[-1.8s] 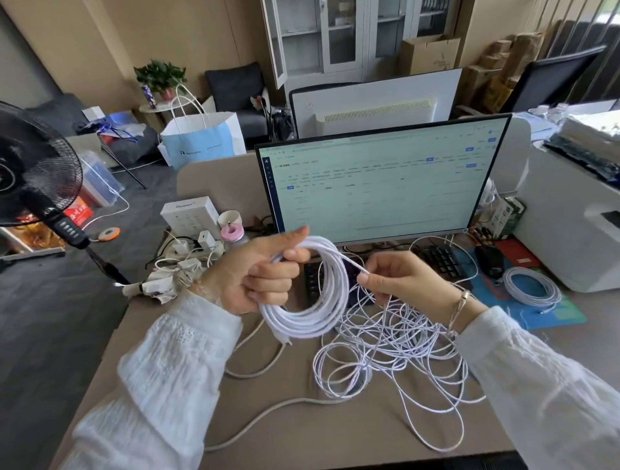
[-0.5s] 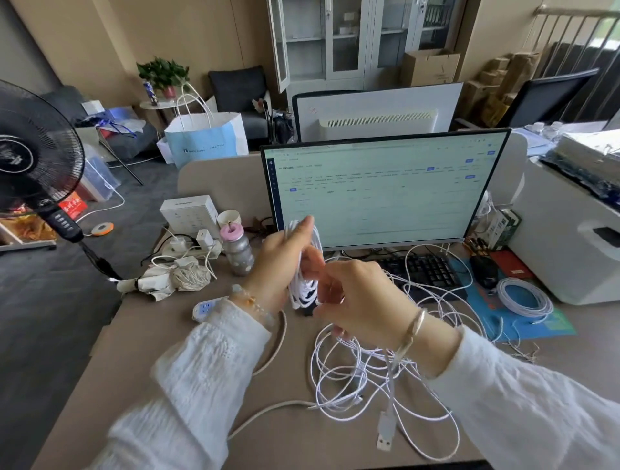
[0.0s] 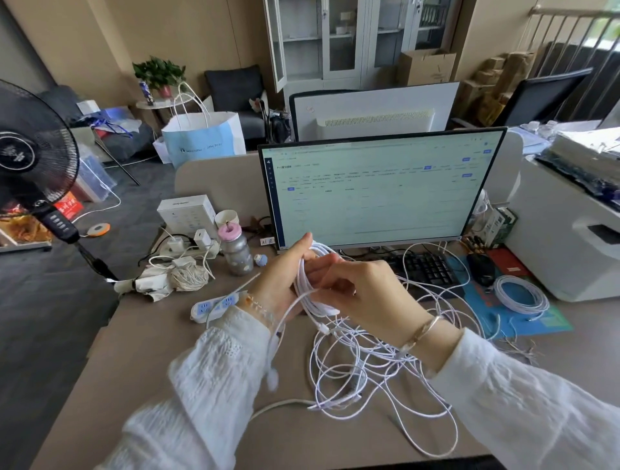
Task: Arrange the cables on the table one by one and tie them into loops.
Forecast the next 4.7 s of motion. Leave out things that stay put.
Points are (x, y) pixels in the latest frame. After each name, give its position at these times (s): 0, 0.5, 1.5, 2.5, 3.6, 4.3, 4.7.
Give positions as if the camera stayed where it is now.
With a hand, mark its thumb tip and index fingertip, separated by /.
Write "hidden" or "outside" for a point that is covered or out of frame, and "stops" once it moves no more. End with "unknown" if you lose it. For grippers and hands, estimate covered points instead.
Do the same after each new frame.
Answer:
white USB cable: (316, 283) (319, 289) (335, 297) (417, 302) (514, 295) (486, 314) (489, 310)
white twist tie: hidden hidden hidden hidden hidden (498, 343) (524, 306)
left hand: (314, 233)/(318, 257) (317, 240)/(319, 265) (353, 265)/(349, 283) (421, 274)/(398, 283) (502, 258)/(504, 278) (463, 282)/(474, 300) (465, 278)/(477, 296)
right hand: (315, 297)/(319, 293) (338, 256)/(338, 279) (320, 304)/(332, 315) (414, 272)/(441, 291) (539, 337)/(536, 339) (516, 351)/(496, 342) (533, 311)/(523, 310)

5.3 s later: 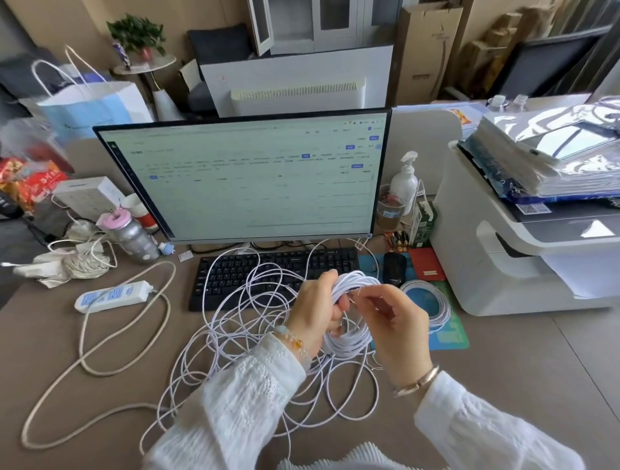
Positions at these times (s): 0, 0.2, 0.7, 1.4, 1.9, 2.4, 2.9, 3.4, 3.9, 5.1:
white USB cable: (351, 315) (351, 316) (355, 333) (349, 341) hidden hidden (324, 387) (318, 277) (335, 279) (296, 332)
white twist tie: (351, 294) (347, 295) (359, 283) (360, 298) (355, 317) (348, 335) (356, 331) (357, 289) (357, 281) (332, 285)
left hand: (335, 272)/(345, 305) (343, 268)/(345, 300) (352, 277)/(354, 299) (366, 326)/(365, 332) (360, 325)/(358, 351) (357, 365)/(357, 392) (362, 354)/(362, 369) (320, 317)/(332, 314) (360, 295)/(343, 297) (330, 312)/(325, 297)
right hand: (359, 300)/(357, 295) (364, 297)/(363, 292) (356, 303)/(356, 300) (368, 304)/(357, 287) (364, 310)/(355, 317) (354, 327)/(357, 335) (360, 330)/(360, 335) (358, 286)/(359, 288) (363, 288)/(360, 279) (333, 290)/(326, 298)

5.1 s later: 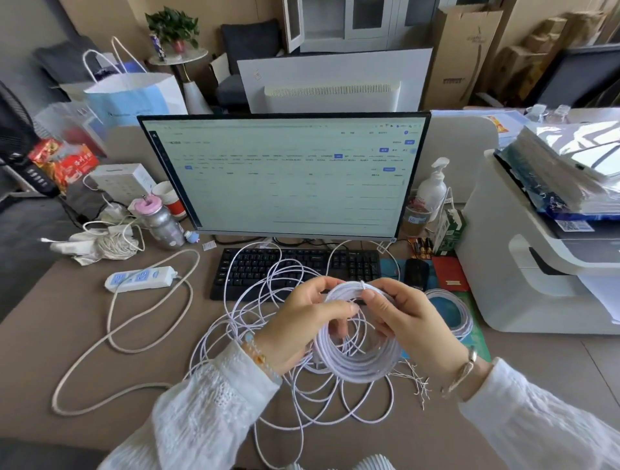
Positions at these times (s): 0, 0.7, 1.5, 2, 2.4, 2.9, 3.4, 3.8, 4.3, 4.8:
white USB cable: (356, 331) (249, 269) (91, 313) (77, 319) (59, 337) stops
white USB cable: (276, 325) (276, 325) (276, 325) (276, 325) (250, 349) (257, 351) (241, 343) (195, 335) (153, 277) (133, 267)
white twist tie: (362, 287) (298, 266) (153, 313) (150, 317) stops
left hand: (359, 314)/(354, 298) (287, 290)/(288, 299) (145, 350)/(149, 345) (161, 344)/(152, 336) (190, 389)/(190, 389) (192, 400)/(195, 390) (168, 350)/(165, 350) (137, 273)/(130, 274) (67, 218)/(61, 228) (129, 249)/(132, 274)
right hand: (365, 292)/(355, 299) (307, 304)/(310, 309) (173, 355)/(166, 351) (229, 343)/(218, 341) (226, 395)/(234, 380) (278, 399)/(277, 387) (284, 385)/(287, 376) (207, 338)/(215, 298) (198, 279)/(202, 304) (92, 300)/(103, 294)

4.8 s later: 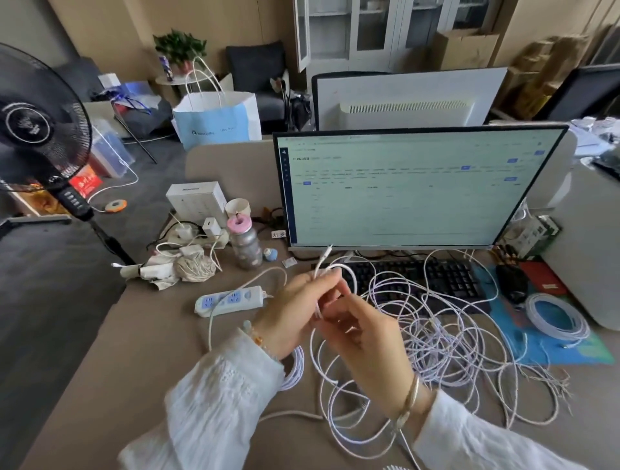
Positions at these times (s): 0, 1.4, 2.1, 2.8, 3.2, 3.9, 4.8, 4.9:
white USB cable: (337, 286) (359, 302) (336, 277) (351, 306) (349, 310) (303, 210) (306, 256) (311, 256)
left hand: (341, 266)/(347, 292) (329, 252)/(338, 289) (311, 236)/(316, 266) (336, 270)/(335, 287) (342, 274)/(330, 297) (267, 172)/(264, 200) (282, 218)/(284, 247) (283, 215)/(290, 243)
right hand: (316, 323)/(323, 316) (313, 306)/(325, 333) (363, 279)/(349, 263) (375, 257)/(360, 294) (366, 269)/(379, 295) (333, 353)/(332, 355) (338, 229)/(322, 249) (320, 247)/(313, 277)

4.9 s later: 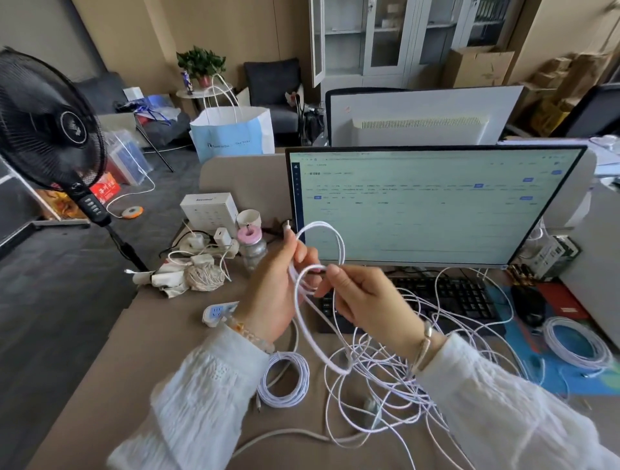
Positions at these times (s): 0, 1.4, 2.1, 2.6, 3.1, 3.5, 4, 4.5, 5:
white USB cable: (320, 271) (349, 297) (326, 272) (340, 292) (340, 271) (264, 211) (304, 271) (346, 269) (349, 296)
left hand: (292, 230)/(299, 259) (323, 260)/(315, 288) (294, 234)/(288, 259) (315, 247)/(296, 279) (312, 233)/(305, 259) (229, 175)/(233, 201) (282, 240)/(280, 264) (322, 243)/(314, 279) (329, 260)/(328, 286)
right hand: (329, 265)/(321, 295) (376, 258)/(367, 282) (348, 311)/(344, 335) (370, 280)/(360, 313) (370, 258)/(323, 280) (340, 389)/(344, 389) (373, 279)/(360, 276) (310, 305)/(325, 308) (380, 256)/(378, 282)

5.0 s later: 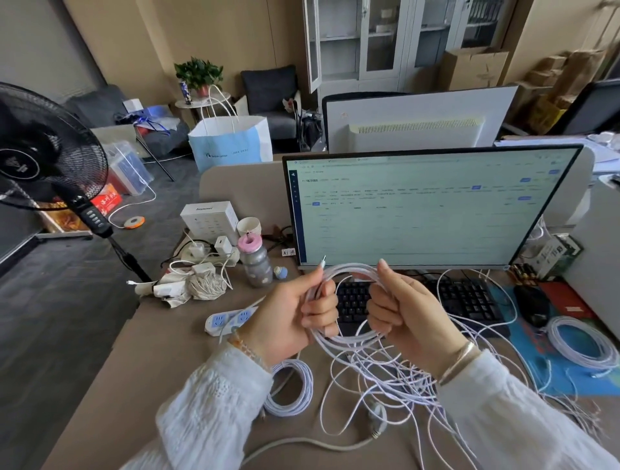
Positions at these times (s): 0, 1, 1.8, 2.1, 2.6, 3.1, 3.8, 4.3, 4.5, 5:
white USB cable: (349, 303) (294, 263) (346, 286) (341, 277) (340, 281) (256, 241) (320, 259) (323, 270) (323, 274) (295, 248)
left hand: (327, 268)/(327, 294) (265, 227)/(265, 252) (306, 248)/(313, 281) (301, 244)/(309, 276) (302, 243)/(308, 276) (211, 210)/(222, 236) (290, 237)/(297, 273) (293, 235)/(287, 274) (291, 238)/(286, 280) (256, 209)/(262, 246)
right hand: (378, 262)/(377, 288) (406, 255)/(390, 254) (340, 293)/(326, 309) (376, 276)/(361, 302) (355, 296)/(348, 278) (374, 346)/(375, 354) (307, 298)/(312, 294) (338, 271)/(355, 273) (345, 264)/(361, 269) (332, 364)/(340, 374)

